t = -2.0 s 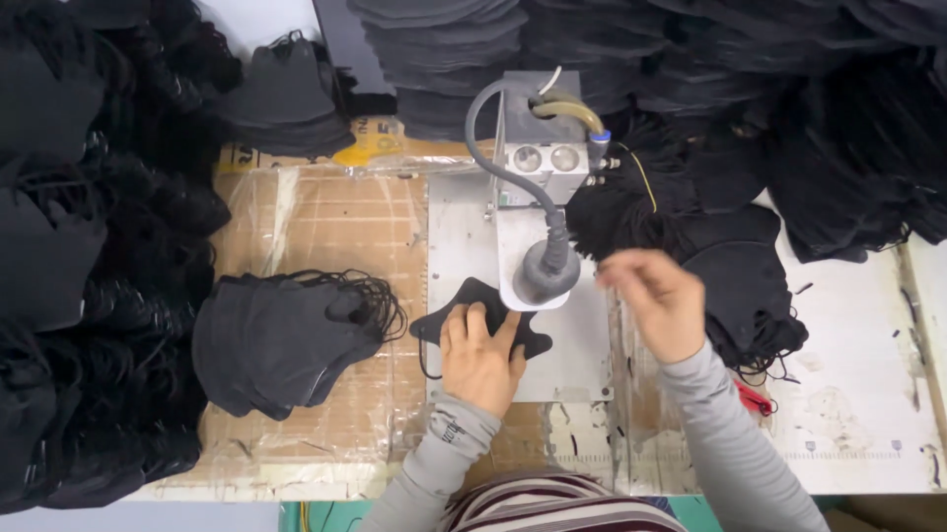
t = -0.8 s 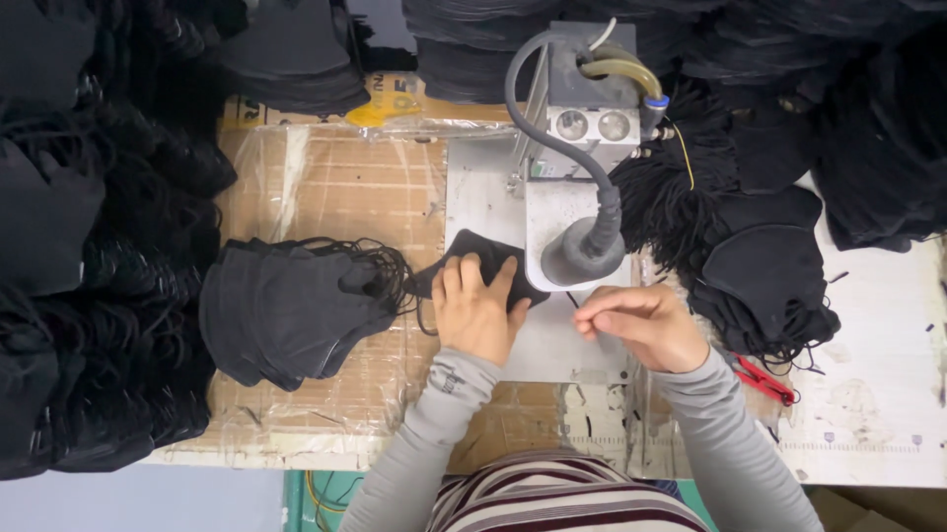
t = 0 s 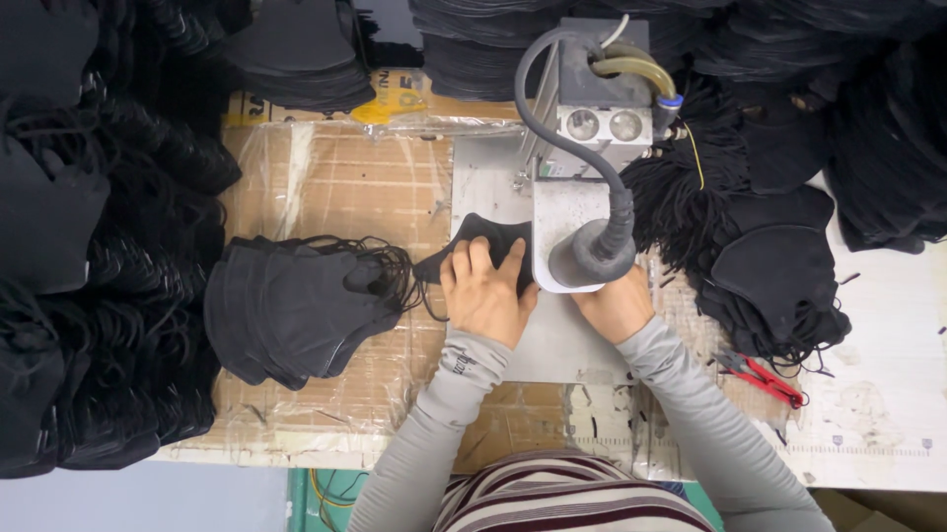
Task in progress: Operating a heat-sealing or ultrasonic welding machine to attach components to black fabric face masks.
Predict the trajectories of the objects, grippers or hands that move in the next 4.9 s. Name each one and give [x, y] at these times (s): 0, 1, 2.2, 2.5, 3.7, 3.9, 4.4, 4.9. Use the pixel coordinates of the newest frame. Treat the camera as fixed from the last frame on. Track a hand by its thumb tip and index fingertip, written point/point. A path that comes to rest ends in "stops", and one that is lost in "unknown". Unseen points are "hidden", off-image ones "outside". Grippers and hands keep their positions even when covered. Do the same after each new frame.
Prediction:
stack of black face masks: [300, 309] [300, 309] [319, 317] [286, 339] [343, 339] [343, 356] [344, 382] [351, 393]
black fabric face mask: [488, 254] [394, 341] hidden hidden hidden hidden hidden hidden
left hand: [536, 287]/[519, 240] [359, 365]/[349, 330] [321, 336]/[225, 301] [310, 367]/[208, 291] [395, 365]/[314, 288] [400, 387]/[308, 306] [395, 383]/[329, 326] [424, 402]/[340, 334]
right hand: [570, 278]/[572, 258] [521, 346]/[505, 312] [334, 320]/[304, 246] [359, 358]/[262, 248] [379, 365]/[338, 290] [383, 400]/[331, 315] [379, 420]/[345, 349] [383, 424]/[346, 361]

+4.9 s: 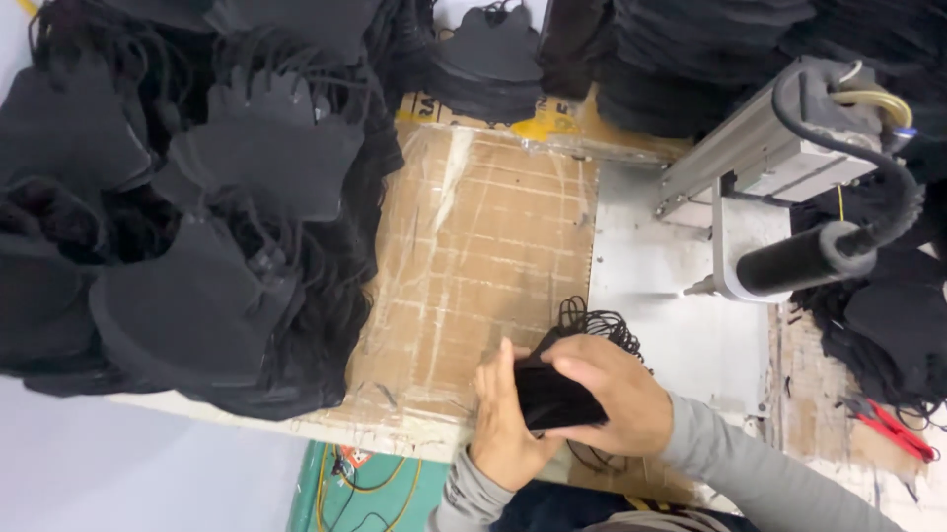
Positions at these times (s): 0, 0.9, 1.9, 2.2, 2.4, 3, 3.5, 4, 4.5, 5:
stack of black face masks: [559, 392] outside outside stops
black fabric face mask: hidden hidden [857, 264] [857, 264] [857, 264] [782, 278] [878, 305] [702, 316] [623, 304] [606, 294]
left hand: [565, 421]/[506, 339] [505, 34]/[475, 42] [479, 293]/[471, 279] [505, 335]/[502, 322] [518, 338]/[516, 327] [479, 343]/[476, 336] [648, 354]/[650, 345] [638, 343]/[658, 319] [641, 329]/[629, 305] [645, 332]/[643, 283]
right hand: [547, 434]/[558, 360] [656, 401]/[659, 375] [817, 287]/[834, 263] outside outside [768, 307]/[786, 281] [838, 326]/[846, 318] [767, 337]/[768, 321] [772, 248]/[778, 240] [664, 294]/[666, 286]

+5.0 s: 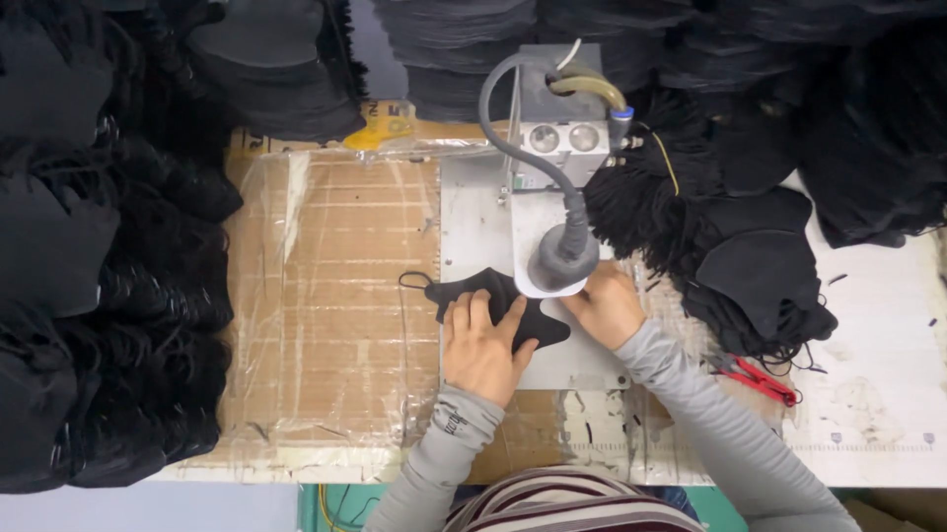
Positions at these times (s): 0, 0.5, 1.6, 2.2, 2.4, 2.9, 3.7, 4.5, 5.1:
black fabric face mask: [497, 307] [489, 303] [477, 268] [475, 263] [477, 279] [502, 290] [510, 313] [530, 362] [477, 329]
black fabric face mask: [755, 273] [755, 273] [755, 273] [755, 273] [755, 273] [767, 273] [757, 262] [773, 266] [762, 265]
left hand: [534, 343]/[520, 295] [526, 341]/[514, 292] [517, 303]/[502, 258] [515, 300]/[496, 253] [502, 302]/[477, 255] [391, 322]/[367, 290] [476, 334]/[490, 302] [499, 376]/[522, 360] [448, 344]/[458, 315]
right hand: [563, 291]/[564, 282] [555, 288]/[545, 270] [564, 294]/[560, 280] [565, 294]/[564, 283] [707, 288]/[738, 257] [751, 308]/[784, 291] [734, 294]/[754, 282] [749, 294]/[752, 288] [515, 369]/[514, 330]

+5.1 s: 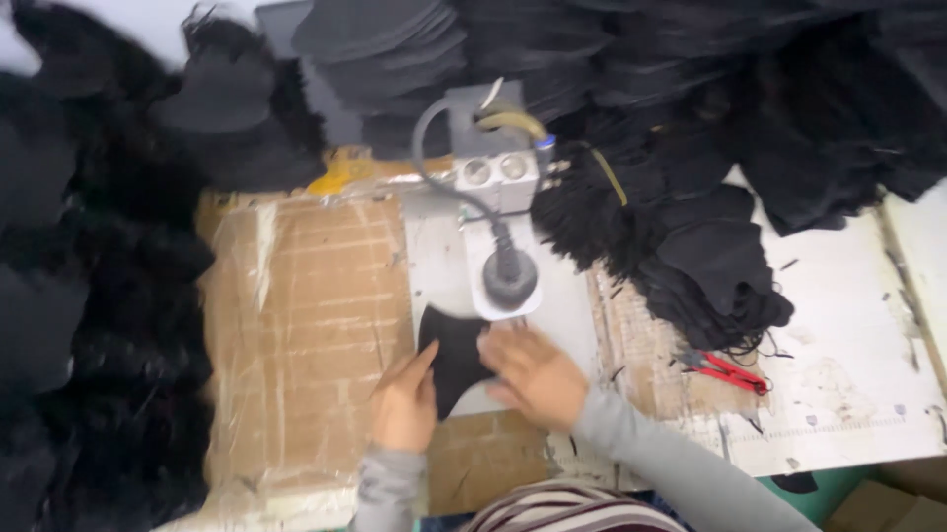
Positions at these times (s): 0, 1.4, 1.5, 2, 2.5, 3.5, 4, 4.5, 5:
black fabric face mask: [451, 355] [294, 371] stops
black fabric face mask: [710, 263] [579, 358] [572, 351] [498, 344] [465, 331] [462, 330] [459, 323] [452, 296] [449, 291]
black elastic ear loop: hidden hidden hidden hidden [561, 306] [544, 324] [535, 333] hidden hidden
left hand: [426, 373]/[432, 343] [534, 384]/[533, 372] [508, 381]/[505, 371] [488, 406]/[491, 384] [490, 360]/[489, 315] [502, 361]/[479, 320] [496, 347]/[488, 310] [494, 326]/[477, 286] [493, 325]/[474, 283]
right hand: [493, 390]/[486, 353] [614, 382]/[623, 372] [604, 373]/[612, 361] [587, 299]/[570, 280] [562, 309]/[557, 299] [534, 313]/[532, 297] [553, 334]/[547, 324] [542, 318]/[537, 304] [539, 309]/[533, 292]

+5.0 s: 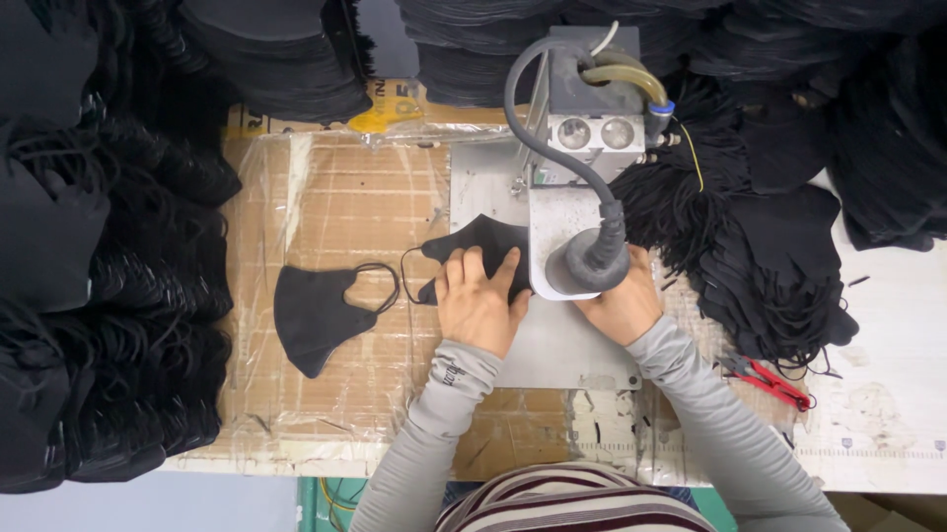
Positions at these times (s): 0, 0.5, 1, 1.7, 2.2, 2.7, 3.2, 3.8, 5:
black fabric face mask: [485, 254] [481, 267] [330, 303] [323, 320] stops
black fabric face mask: hidden hidden [759, 261] [598, 369] [529, 333] [503, 306] [499, 298] [494, 268] [492, 264]
left hand: [528, 296]/[515, 249] [519, 304]/[495, 255] [328, 330]/[309, 296] [549, 386]/[548, 375] [546, 363]/[530, 323] [544, 341]/[532, 288] [542, 337]/[529, 284] [534, 305]/[517, 251] [535, 300]/[505, 246]
right hand: [575, 287]/[573, 268] [577, 299]/[580, 281] [753, 241]/[769, 240] [654, 390]/[664, 378] [652, 181]/[651, 173] [582, 293]/[580, 274] [566, 283]/[568, 267] [589, 305]/[580, 298] [573, 290]/[567, 273]

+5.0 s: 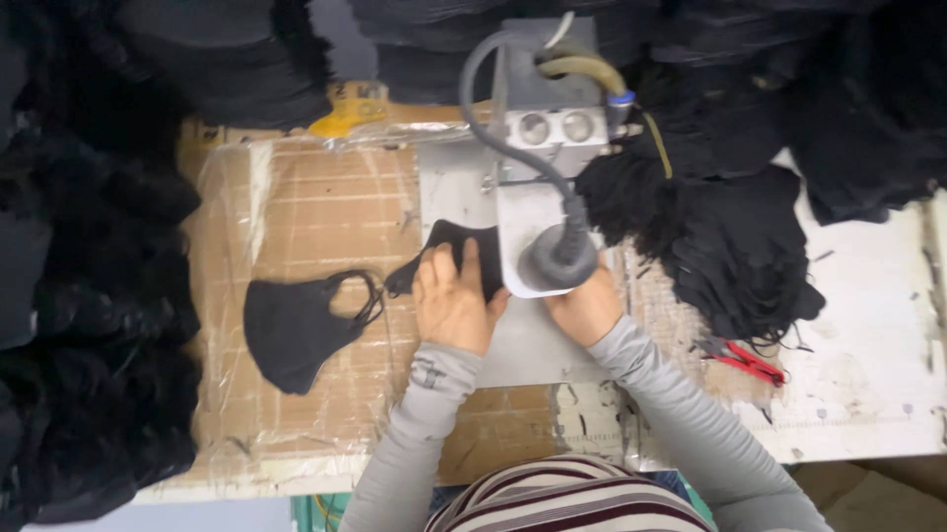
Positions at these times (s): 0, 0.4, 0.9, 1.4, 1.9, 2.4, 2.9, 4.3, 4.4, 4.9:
black fabric face mask: [462, 260] [422, 325] [307, 312] [293, 328] stops
black fabric face mask: hidden hidden hidden [752, 314] [569, 341] [550, 339] [493, 328] [469, 297] [460, 287] [456, 263]
left hand: [508, 293]/[474, 241] [399, 340]/[398, 311] [305, 329]/[258, 295] [469, 362]/[471, 341] [554, 374]/[552, 354] [476, 367]/[482, 360] [516, 365]/[496, 317] [513, 332]/[497, 282] [509, 321]/[487, 273] [508, 296]/[483, 246]
right hand: [545, 280]/[539, 264] [716, 212]/[746, 203] [732, 229]/[758, 219] [745, 291]/[749, 293] [574, 384]/[569, 361] [612, 356]/[614, 343] [606, 194]/[608, 190] [547, 290]/[543, 272] [569, 314]/[561, 299] [547, 281]/[545, 266]

